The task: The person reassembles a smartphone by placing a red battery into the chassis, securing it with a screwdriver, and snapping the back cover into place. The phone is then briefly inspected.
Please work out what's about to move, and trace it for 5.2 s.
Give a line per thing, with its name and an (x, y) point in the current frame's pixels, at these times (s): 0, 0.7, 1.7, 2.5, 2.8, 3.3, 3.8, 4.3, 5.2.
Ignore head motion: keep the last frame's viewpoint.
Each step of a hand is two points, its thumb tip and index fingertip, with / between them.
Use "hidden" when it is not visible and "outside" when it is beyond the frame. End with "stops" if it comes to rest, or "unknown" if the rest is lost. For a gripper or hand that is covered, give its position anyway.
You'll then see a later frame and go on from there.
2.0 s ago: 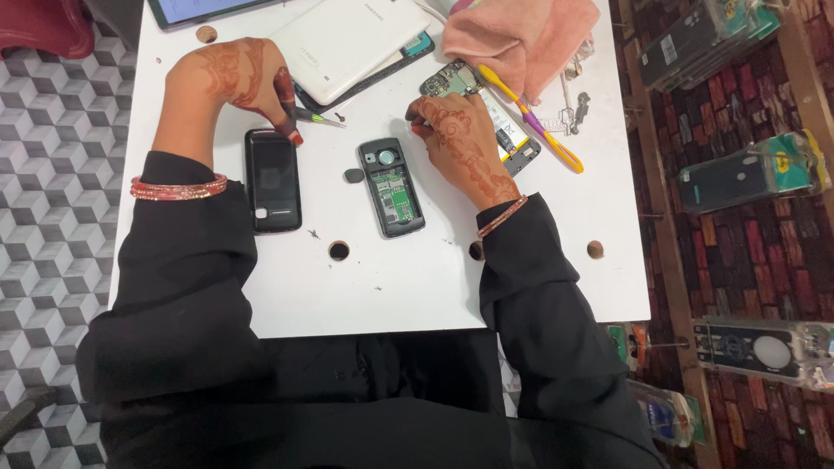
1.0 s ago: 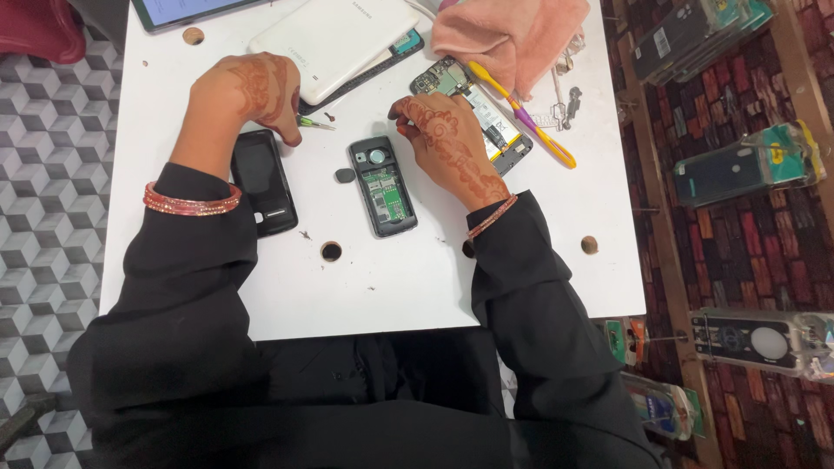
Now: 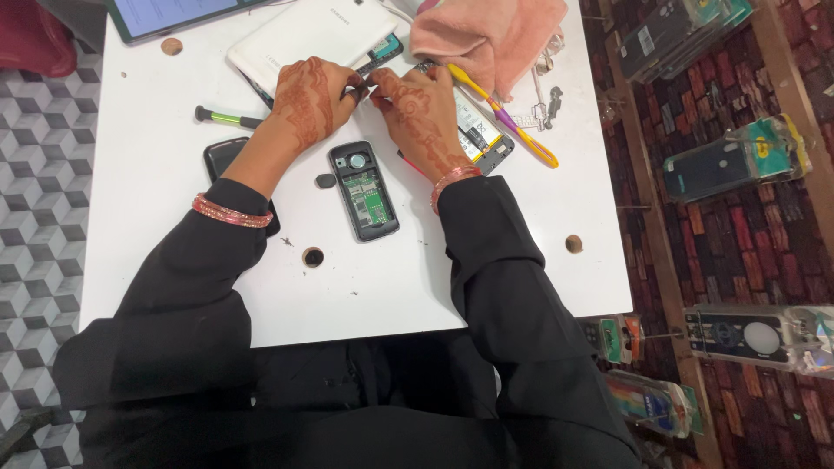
red phone battery: (409, 162) (426, 158) (403, 156) (412, 129) (417, 124) (427, 109) (403, 124) (457, 91) (442, 93)
left hand: (352, 98)/(357, 87) (353, 171)/(351, 136) (355, 155)/(352, 133) (360, 157)/(352, 133) (359, 154)/(352, 131) (360, 154)/(354, 131) (363, 143)/(358, 128) (363, 145)/(361, 126) (353, 140)/(357, 126)
right hand: (378, 96)/(371, 84) (416, 165)/(430, 139) (396, 180)/(396, 137) (413, 122)/(410, 96) (425, 112)/(415, 88) (417, 119)/(427, 62) (409, 122)/(420, 96) (483, 82)/(466, 72) (449, 105)/(460, 73)

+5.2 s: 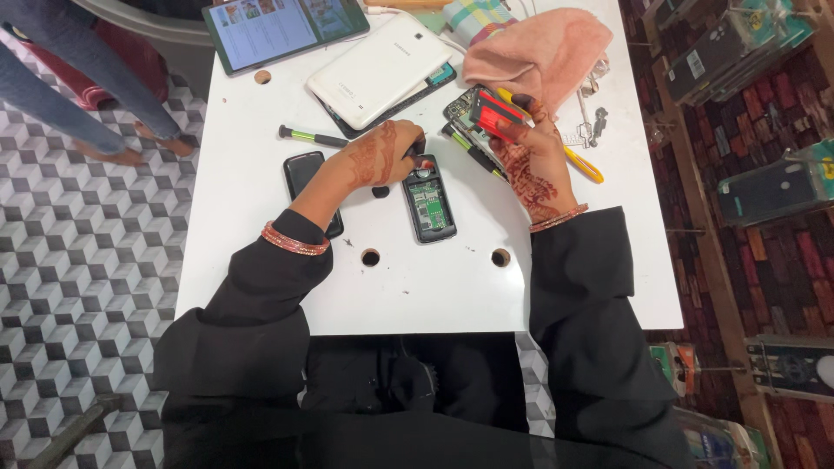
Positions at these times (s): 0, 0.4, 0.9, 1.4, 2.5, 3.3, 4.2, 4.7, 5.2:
black phone chassis with open back: (427, 199) (427, 195) (433, 182) (432, 183) (430, 186) (430, 186) (425, 187) (426, 187) (440, 190)
red phone battery: (499, 116) (476, 127) (468, 137) (465, 138) (475, 127) (477, 161) (455, 163) (445, 159) (454, 174)
left hand: (412, 159)/(416, 146) (406, 158)/(407, 147) (413, 153)/(413, 129) (432, 149)/(420, 139) (435, 157)/(423, 136) (433, 148)/(421, 137) (435, 151)/(424, 135) (426, 149)/(423, 138) (432, 153)/(422, 144)
right hand: (506, 127)/(517, 97) (488, 132)/(494, 100) (486, 139)/(486, 105) (482, 136)/(484, 111) (480, 144)/(502, 104) (470, 173)/(462, 152) (443, 186)/(455, 133) (444, 183)/(445, 127) (454, 188)/(450, 173)

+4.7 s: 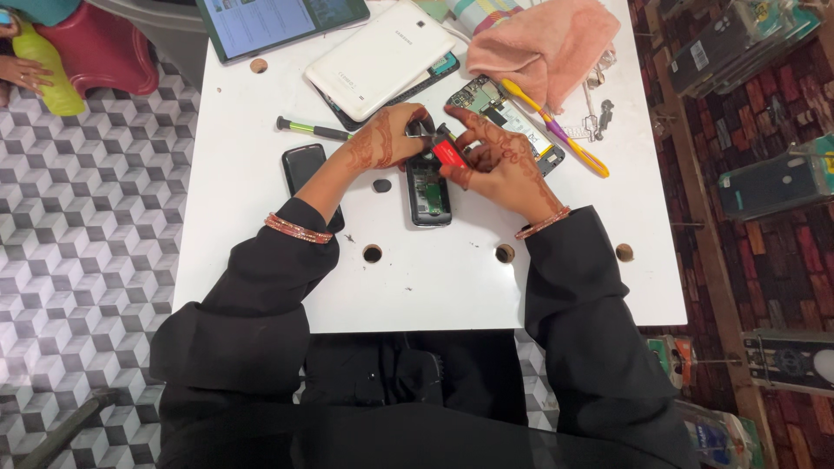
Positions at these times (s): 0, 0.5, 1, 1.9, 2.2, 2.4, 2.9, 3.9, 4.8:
black phone chassis with open back: (427, 181) (443, 183) (446, 184) (446, 180) (446, 179) (446, 179) (448, 180) (451, 181) (448, 194)
red phone battery: (448, 152) (458, 168) (460, 180) (459, 180) (459, 178) (457, 178) (460, 180) (460, 181) (456, 197)
left hand: (427, 142)/(425, 131) (434, 147)/(423, 137) (426, 157)/(410, 153) (429, 159)/(408, 143) (429, 156)/(407, 148) (428, 157)/(407, 148) (425, 157)/(405, 152) (430, 158)/(405, 152) (430, 199)/(418, 151)
right hand: (447, 177)/(448, 120) (457, 182)/(453, 167) (460, 199)/(448, 177) (460, 205)/(451, 174) (457, 204)/(451, 176) (455, 202)/(455, 179) (465, 206)/(456, 168) (484, 186)/(475, 173) (465, 180)/(468, 142)

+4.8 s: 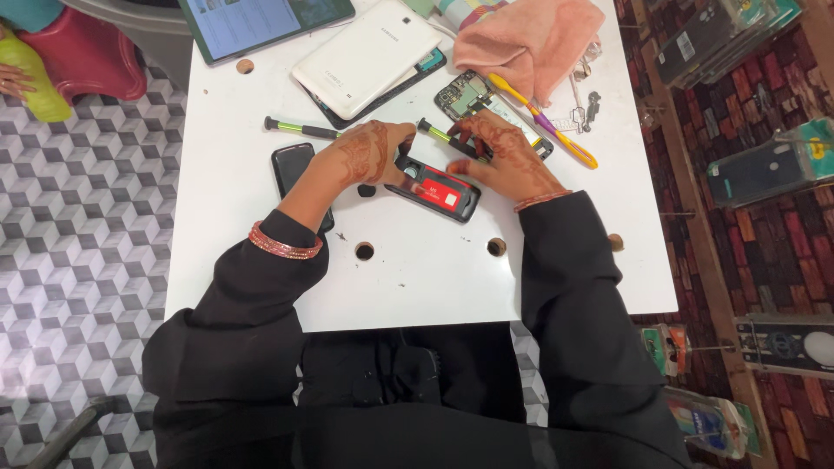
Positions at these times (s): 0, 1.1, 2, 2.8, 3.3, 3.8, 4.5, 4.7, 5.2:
black phone chassis with open back: (434, 189) (411, 212) (411, 212) (411, 212) (408, 213) (424, 204) (427, 197) stops
red phone battery: (442, 191) (414, 216) (414, 216) (414, 216) (410, 216) (425, 206) stops
green and black precision screwdriver: (451, 139) (481, 127) (489, 120) (499, 121) (490, 118) (483, 120) (478, 131) stops
left hand: (417, 194)/(404, 146) (412, 127)/(409, 124) (440, 133)/(443, 139) (403, 146)/(431, 138) (402, 212)/(387, 165) (408, 195)/(394, 158) (330, 64)/(275, 7) (340, 64)/(289, 1) (342, 52)/(295, 7)
right hand: (452, 174)/(453, 135) (453, 123)/(448, 109) (444, 142)/(455, 128) (463, 129)/(468, 119) (473, 130)/(466, 115) (469, 132)/(459, 118) (462, 137)/(452, 119) (457, 139)/(445, 119) (450, 141)/(443, 126)

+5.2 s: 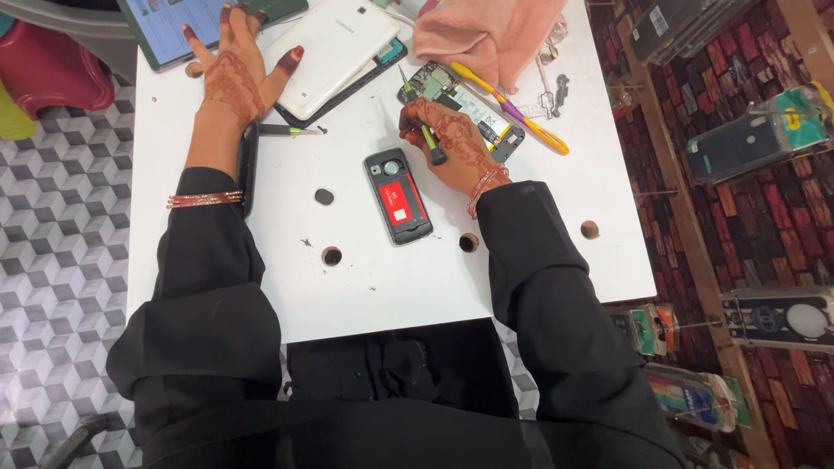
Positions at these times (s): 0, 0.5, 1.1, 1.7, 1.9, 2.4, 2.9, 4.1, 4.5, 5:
red phone battery: (399, 201) (399, 201) (399, 201) (397, 209) (398, 208) (397, 207) (397, 207) (389, 214) stops
green and black precision screwdriver: (425, 130) (426, 132) (431, 129) (437, 128) (440, 130) (425, 139) (417, 142) (430, 104) (427, 105) (411, 121)
left hand: (301, 53)/(248, 9) (300, 54)/(250, 8) (376, 184)/(355, 124) (402, 206)/(380, 148) (398, 193)/(388, 158) (398, 184)/(392, 160) (399, 184)/(391, 158) (390, 189)/(393, 157) (391, 190)/(391, 158) (396, 177)/(392, 164)
right hand: (416, 138)/(407, 123) (419, 137)/(408, 122) (427, 142)/(411, 120) (418, 134)/(415, 116) (423, 131)/(417, 115) (415, 146)/(408, 138) (412, 153)/(402, 143) (432, 122)/(454, 65) (424, 123)/(451, 64) (419, 136)/(426, 90)

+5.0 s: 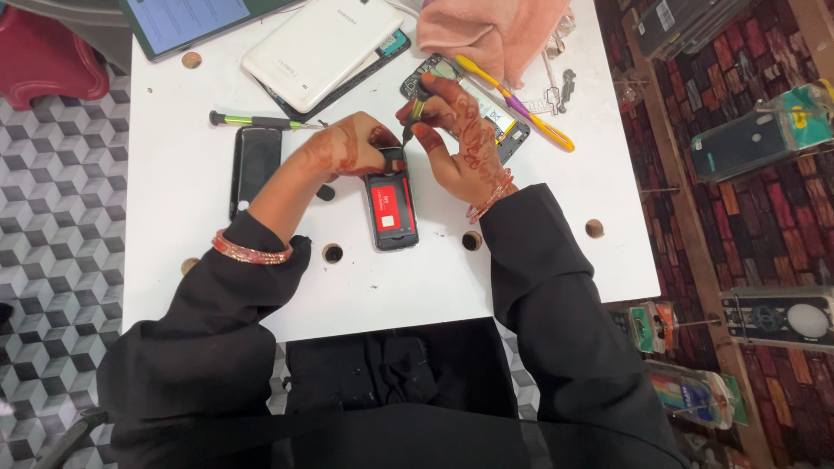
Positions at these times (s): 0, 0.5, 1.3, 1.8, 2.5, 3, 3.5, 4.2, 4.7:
green and black precision screwdriver: (416, 112) (423, 114) (426, 115) (421, 114) (420, 113) (424, 113) (434, 104) (386, 99) (375, 81)
left hand: (398, 169)/(394, 156) (407, 162)/(393, 141) (411, 173)/(404, 144) (410, 173)/(401, 144) (409, 173)/(401, 144) (408, 174)/(398, 144) (380, 180)/(373, 146) (366, 164)/(347, 145) (368, 164)/(349, 149)
right hand: (423, 128)/(432, 80) (427, 122)/(438, 87) (415, 124)/(443, 94) (415, 123)/(436, 94) (406, 124)/(432, 86) (405, 129)/(440, 90) (423, 107)/(465, 71) (385, 103)/(380, 90) (373, 85)/(376, 77)

